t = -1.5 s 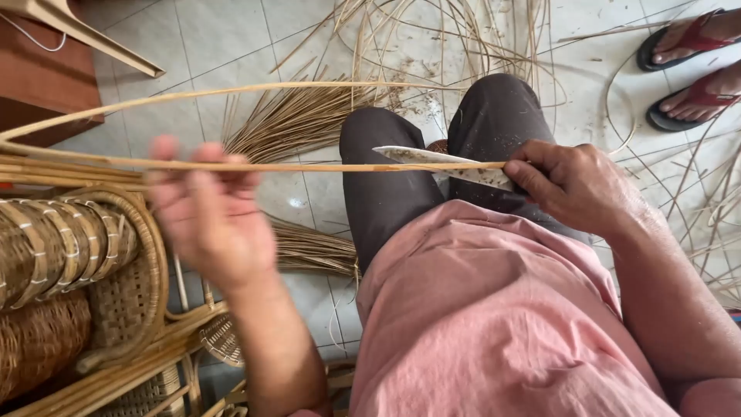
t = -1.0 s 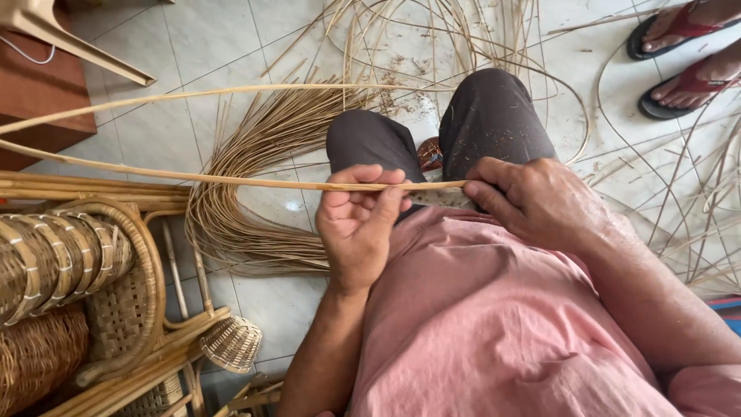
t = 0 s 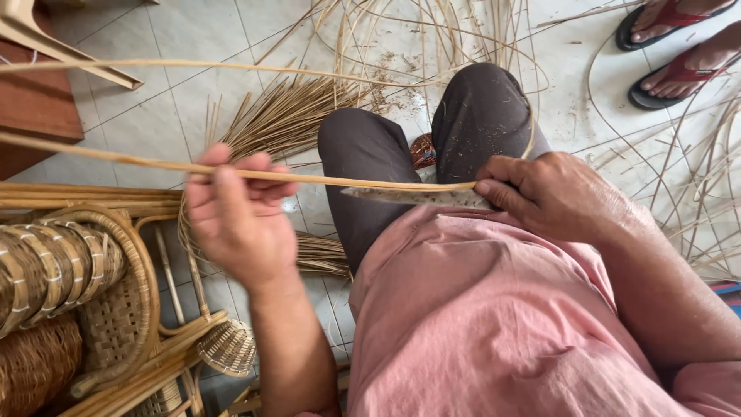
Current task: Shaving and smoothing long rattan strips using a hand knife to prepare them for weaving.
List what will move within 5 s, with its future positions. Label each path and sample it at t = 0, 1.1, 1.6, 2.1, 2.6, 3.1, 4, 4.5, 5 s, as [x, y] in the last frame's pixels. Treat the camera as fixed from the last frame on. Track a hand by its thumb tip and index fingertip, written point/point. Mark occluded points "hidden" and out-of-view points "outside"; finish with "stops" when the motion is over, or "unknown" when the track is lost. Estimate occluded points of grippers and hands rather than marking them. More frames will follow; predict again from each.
black-handled knife: [463, 199] [431, 124] [432, 164] outside [385, 187] [473, 18] [432, 140] outside outside
long rattan strip: [313, 180] [284, 183] [334, 166] [363, 96] [375, 195] [373, 130] [303, 82] [457, 127] [378, 91]
right hand: [483, 185]/[492, 191] [451, 122]/[454, 121] [450, 155]/[461, 160] outside [381, 231]/[380, 201] outside [451, 169]/[465, 163] outside unknown

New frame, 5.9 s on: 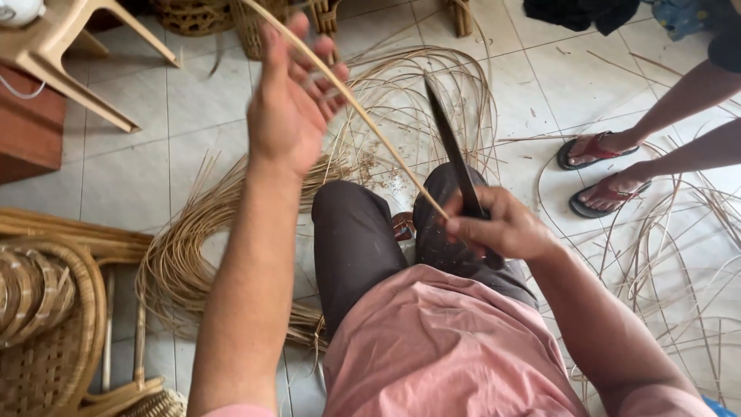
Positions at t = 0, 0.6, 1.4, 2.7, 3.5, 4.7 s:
black-handled knife: [459, 168] [497, 85] [452, 158] [451, 170] [408, 222] [438, 182]
long rattan strip: [365, 116] [421, 203] [390, 229] [391, 213] [405, 200] [407, 206]
left hand: [275, 49]/[311, 27] [352, 270]/[389, 273] [367, 300]/[363, 299] [352, 282]/[347, 281] [388, 263]/[390, 246] [376, 264]/[378, 254]
right hand: [452, 228]/[448, 222] [492, 68]/[487, 65] [426, 164]/[425, 161] [462, 159]/[434, 164] [422, 227]/[401, 210] [443, 195]/[424, 177]

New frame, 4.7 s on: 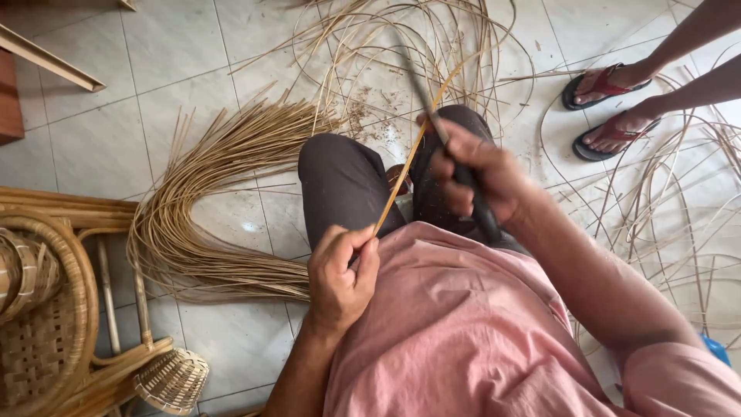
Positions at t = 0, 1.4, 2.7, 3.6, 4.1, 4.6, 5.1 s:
black-handled knife: [443, 137] [431, 152] [417, 134] [472, 122] [515, 65] [499, 73] [419, 172]
long rattan strip: [408, 168] [398, 189] [371, 148] [441, 153] [382, 169] [351, 144] [314, 202]
left hand: [374, 237]/[375, 225] [362, 248]/[372, 228] [309, 176]/[321, 170] [403, 203]/[400, 208] [262, 233]/[270, 227] [256, 249]/[254, 258] [399, 160]/[392, 167]
right hand: [450, 152]/[427, 131] [453, 160]/[431, 144] [425, 185]/[382, 153] [467, 125]/[458, 152] [505, 60]/[493, 70] [486, 59]/[478, 66] [411, 145]/[398, 160]

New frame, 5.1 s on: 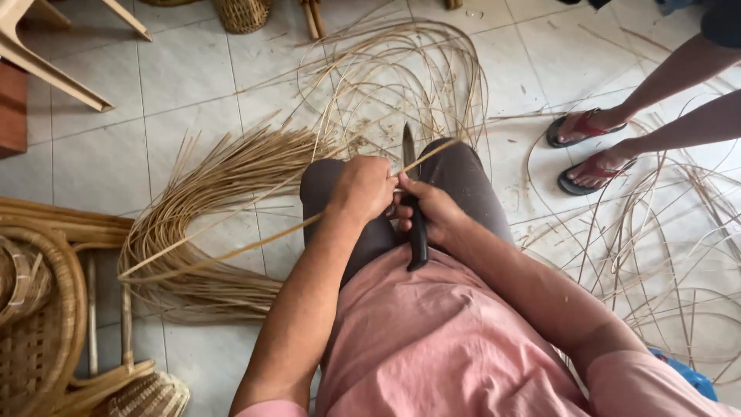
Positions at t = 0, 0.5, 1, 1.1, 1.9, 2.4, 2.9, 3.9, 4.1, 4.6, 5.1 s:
black-handled knife: [412, 195] [474, 118] [413, 182] [445, 152] [495, 118] [469, 90] [492, 90] [463, 109] [454, 99] [438, 116] [424, 172]
long rattan strip: [313, 220] [358, 208] [393, 189] [417, 185] [433, 159] [376, 119] [390, 162] [357, 192] [342, 191] [218, 140] [339, 165]
left hand: [394, 183]/[388, 190] [246, 302]/[248, 297] [402, 210]/[394, 202] [404, 226]/[401, 205] [382, 216]/[383, 221] [295, 184]/[289, 194] [306, 246]/[317, 256] [262, 282]/[258, 277] [237, 306]/[229, 299] [170, 186]/[173, 194] [323, 217]/[335, 204]
right hand: [405, 170]/[393, 183] [468, 101]/[459, 113] [410, 165]/[397, 192] [435, 146]/[421, 162] [474, 111]/[461, 122] [483, 52]/[454, 68] [491, 69]/[477, 85] [448, 101]/[442, 112] [441, 80]/[436, 91] [450, 89]/[408, 110] [439, 168]/[393, 170]

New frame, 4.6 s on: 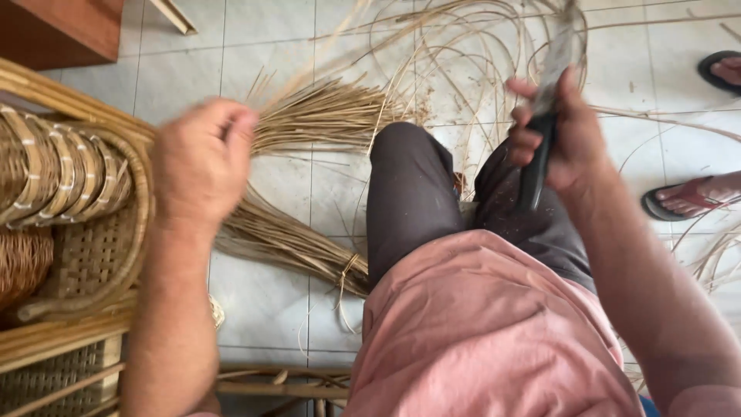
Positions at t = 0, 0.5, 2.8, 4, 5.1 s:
black-handled knife: [549, 98] [518, 161] [440, 152] [543, 117] [520, 135]
long rattan strip: [303, 75] [421, 131] [480, 128] [477, 147] [470, 173]
left hand: [247, 116]/[247, 125] [390, 184]/[405, 173] [239, 287]/[230, 271] [434, 199]/[426, 183] [438, 211]/[444, 219]
right hand: [575, 69]/[515, 84] [541, 161]/[480, 150] [423, 177]/[415, 162] [519, 122]/[505, 113] [493, 138]/[492, 147]

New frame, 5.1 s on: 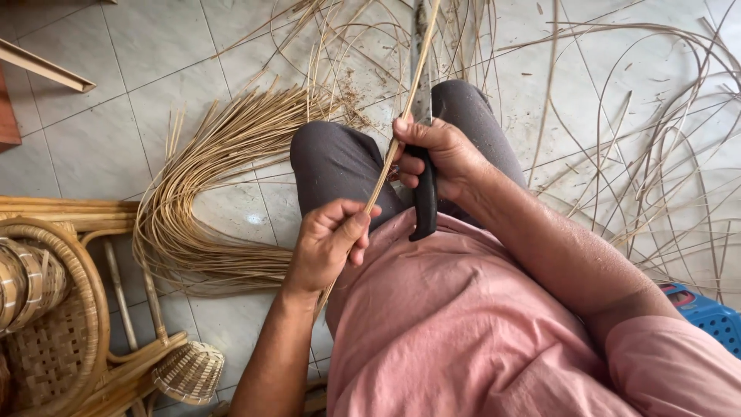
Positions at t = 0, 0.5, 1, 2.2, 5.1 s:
black-handled knife: [423, 116] [493, 64] [528, 55] [507, 88] [443, 61]
long rattan strip: [387, 168] [393, 180] [435, 152] [399, 156] hidden
left hand: [365, 215]/[376, 221] [294, 326]/[295, 322] [359, 255]/[362, 255] [320, 239]/[320, 228] unknown
right hand: [399, 127]/[402, 135] [470, 61]/[457, 57] [522, 44]/[511, 31] [502, 72]/[495, 64] [445, 64]/[429, 69]

